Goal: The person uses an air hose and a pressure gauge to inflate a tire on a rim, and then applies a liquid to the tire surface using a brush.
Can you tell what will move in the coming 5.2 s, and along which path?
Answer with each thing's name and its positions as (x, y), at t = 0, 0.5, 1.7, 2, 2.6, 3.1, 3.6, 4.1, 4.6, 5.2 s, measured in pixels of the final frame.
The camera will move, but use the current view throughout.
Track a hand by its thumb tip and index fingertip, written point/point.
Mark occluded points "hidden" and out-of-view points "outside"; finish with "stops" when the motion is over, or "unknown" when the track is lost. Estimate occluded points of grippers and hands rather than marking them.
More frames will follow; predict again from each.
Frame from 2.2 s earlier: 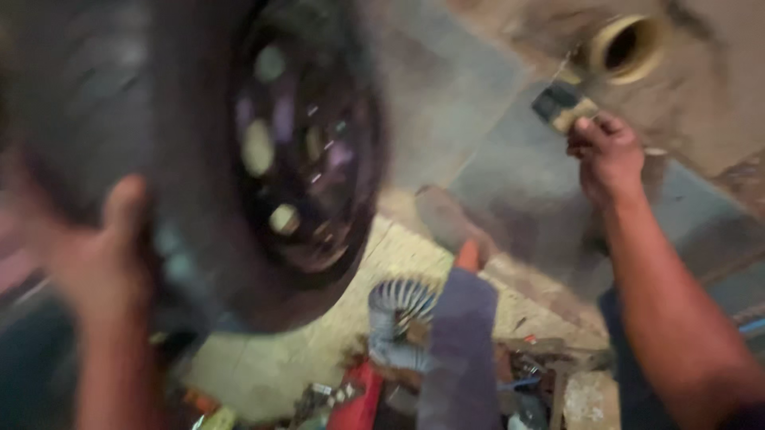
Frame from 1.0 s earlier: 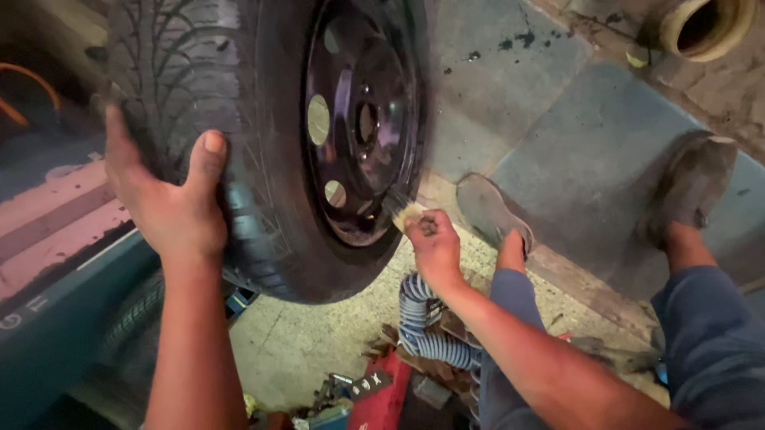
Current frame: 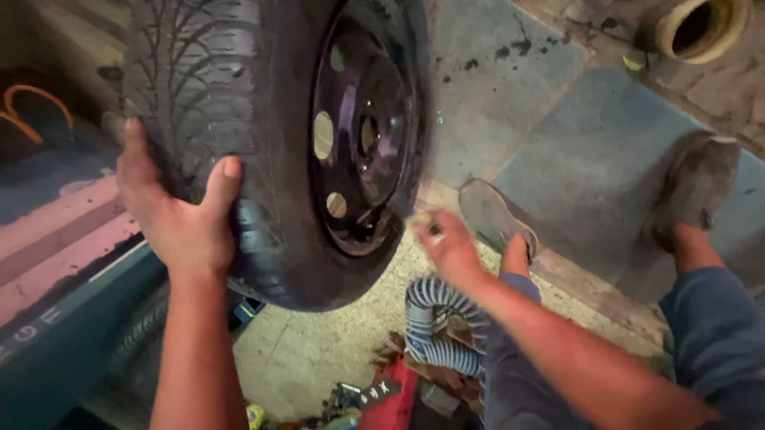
black tire on steel rim: (275, 137) (339, 84) (467, 98) (453, 84) (427, 106) (424, 97) (409, 80) (379, 85) (348, 91) (353, 103)
small paint brush: (414, 217) (705, 108) (727, 39) (733, 20) (608, 38) (572, 61) (472, 120) (465, 37) outside outside
left hand: (240, 169)/(132, 129) (339, 196)/(252, 98) (409, 159)/(322, 59) (388, 140)/(292, 58) (370, 112)/(280, 55) (374, 98)/(276, 37) (362, 91)/(262, 30) (337, 104)/(242, 48) (297, 121)/(202, 59) (300, 153)/(210, 95)
right hand: (417, 229)/(426, 217) (698, 122)/(718, 118) (677, 27)/(681, 25) (753, 22)/(750, 27) (624, 39)/(617, 40) (598, 65)/(599, 62) (493, 162)/(500, 136) (467, 76)/(476, 55) outside outside

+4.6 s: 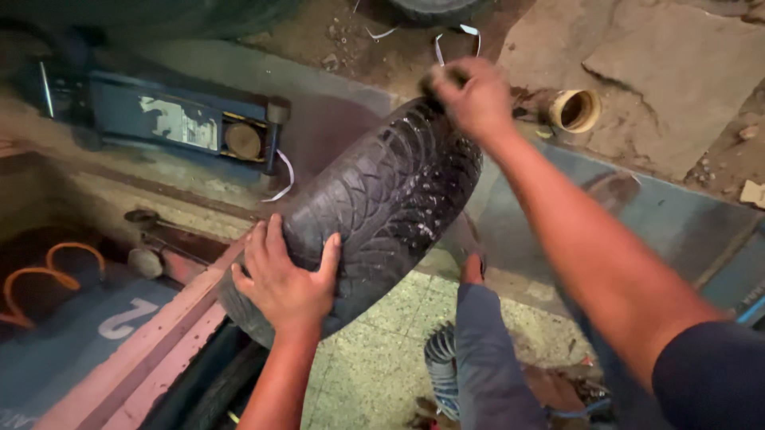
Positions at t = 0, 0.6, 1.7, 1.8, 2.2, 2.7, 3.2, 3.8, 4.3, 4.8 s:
black tire on steel rim: (365, 215) (368, 220) (382, 224) (386, 223) (377, 219) (406, 224) (461, 216) (444, 172) (435, 162) (462, 151)
small paint brush: (438, 80) (444, 91) (435, 117) (419, 87) (442, 227) (474, 237) (518, 192) (574, 135) (587, 122) (600, 109)
left hand: (336, 240)/(273, 217) (339, 259)/(278, 236) (348, 265)/(286, 243) (348, 265)/(287, 242) (345, 268)/(283, 244) (359, 190)/(337, 206) (469, 137)/(447, 152) (351, 210)/(330, 201) (339, 188)/(321, 185) (366, 189)/(345, 186)
right hand: (436, 79)/(447, 74) (445, 93)/(456, 93) (437, 107)/(453, 102) (419, 82)/(428, 80) (457, 237)/(462, 225) (480, 237)/(479, 237) (472, 253)/(451, 245) (573, 149)/(586, 144) (561, 105)/(564, 100) (607, 112)/(603, 112)

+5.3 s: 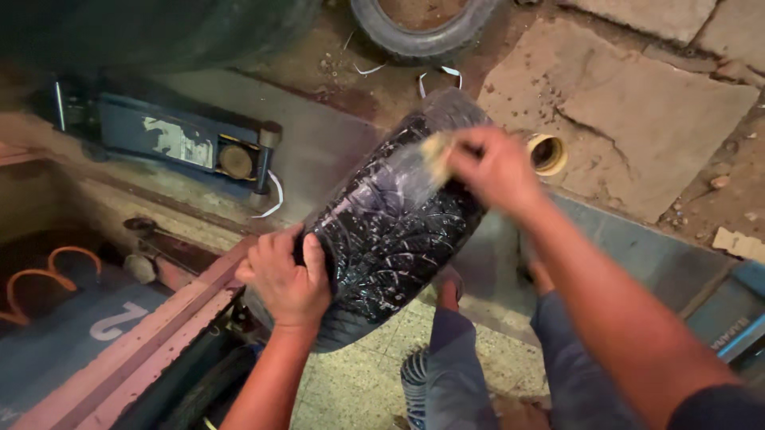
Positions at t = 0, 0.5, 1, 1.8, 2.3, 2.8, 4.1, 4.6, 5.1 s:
black tire on steel rim: (388, 221) (368, 221) (359, 242) (352, 247) (355, 249) (366, 259) (384, 220) (378, 235) (361, 237)
small paint brush: (433, 159) (318, 281) (416, 138) (369, 233) (380, 306) (396, 291) hidden (457, 237) (425, 204)
left hand: (313, 238)/(298, 225) (285, 253)/(277, 241) (265, 277)/(260, 265) (239, 299)/(239, 290) (235, 303)/(236, 292) (258, 275)/(253, 275) (297, 236)/(302, 218) (301, 247)/(288, 244) (289, 250)/(275, 250)
right hand: (458, 158)/(461, 145) (348, 266)/(352, 259) (414, 154)/(439, 158) (387, 248)/(383, 243) (393, 327)/(399, 319) (398, 316)/(403, 314) (539, 152)/(542, 147) (481, 238)/(474, 229) (432, 224)/(442, 227)

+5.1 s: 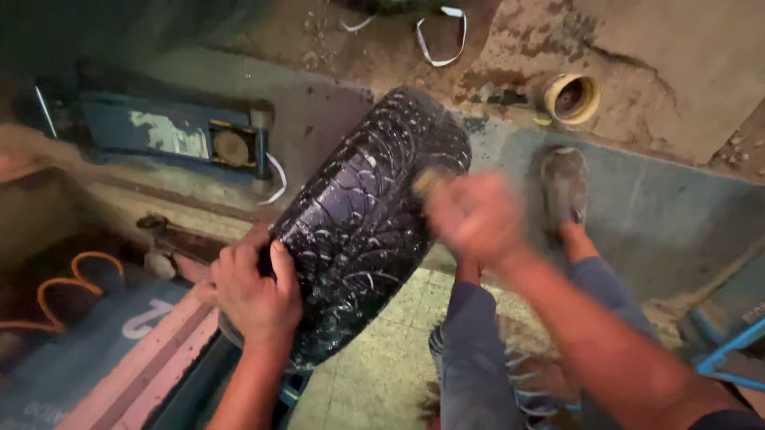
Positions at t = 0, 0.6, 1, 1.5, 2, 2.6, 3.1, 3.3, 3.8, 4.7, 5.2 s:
black tire on steel rim: (359, 227) (354, 230) (360, 230) (347, 236) (342, 238) (346, 251) (348, 238) (355, 240) (348, 240) (360, 248) (426, 239)
small paint brush: (428, 182) (419, 151) (444, 118) (380, 157) (333, 242) (390, 121) (429, 229) (460, 135) (439, 173) (470, 233) hidden
left hand: (280, 251)/(265, 253) (263, 263)/(254, 256) (261, 267)/(251, 259) (252, 278)/(242, 268) (247, 289)/(238, 276) (248, 295)/(241, 284) (246, 290)/(240, 281) (255, 290)/(247, 280) (252, 291)/(243, 280) (278, 247)/(267, 238) (422, 141)/(403, 172)
right hand: (439, 204)/(450, 206) (438, 169)/(438, 146) (465, 108)/(456, 98) (399, 158)/(399, 150) (346, 251)/(349, 238) (390, 98)/(405, 102) (447, 242)/(441, 234) (465, 131)/(467, 132) (465, 170)/(460, 158) (477, 237)/(474, 238) (464, 256)/(442, 256)

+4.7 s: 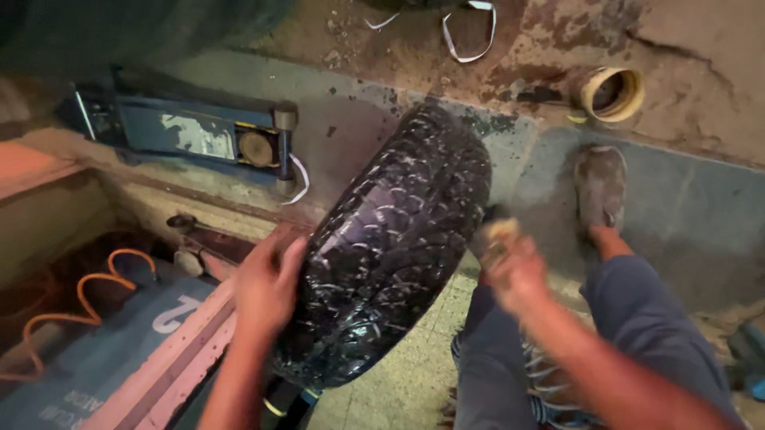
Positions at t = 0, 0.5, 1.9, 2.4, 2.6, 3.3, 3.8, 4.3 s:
black tire on steel rim: (382, 245) (452, 236) (413, 176) (412, 177) (408, 183) (403, 193) (401, 195) (391, 204)
small paint brush: (498, 231) hidden hidden (646, 88) (634, 107) (446, 208) (515, 2) (482, 34)
left hand: (300, 243)/(289, 233) (450, 134)/(428, 166) (308, 237)/(295, 228) (309, 222)/(298, 211) (306, 213)/(297, 202) (300, 199)/(294, 196) (305, 204)/(295, 200) (298, 208)/(298, 209)
right hand: (505, 235)/(503, 236) (491, 255)/(468, 254) (607, 90)/(614, 86) (655, 82)/(654, 77) (664, 110)/(666, 113) (471, 200)/(486, 203) outside (503, 22)/(498, 9)

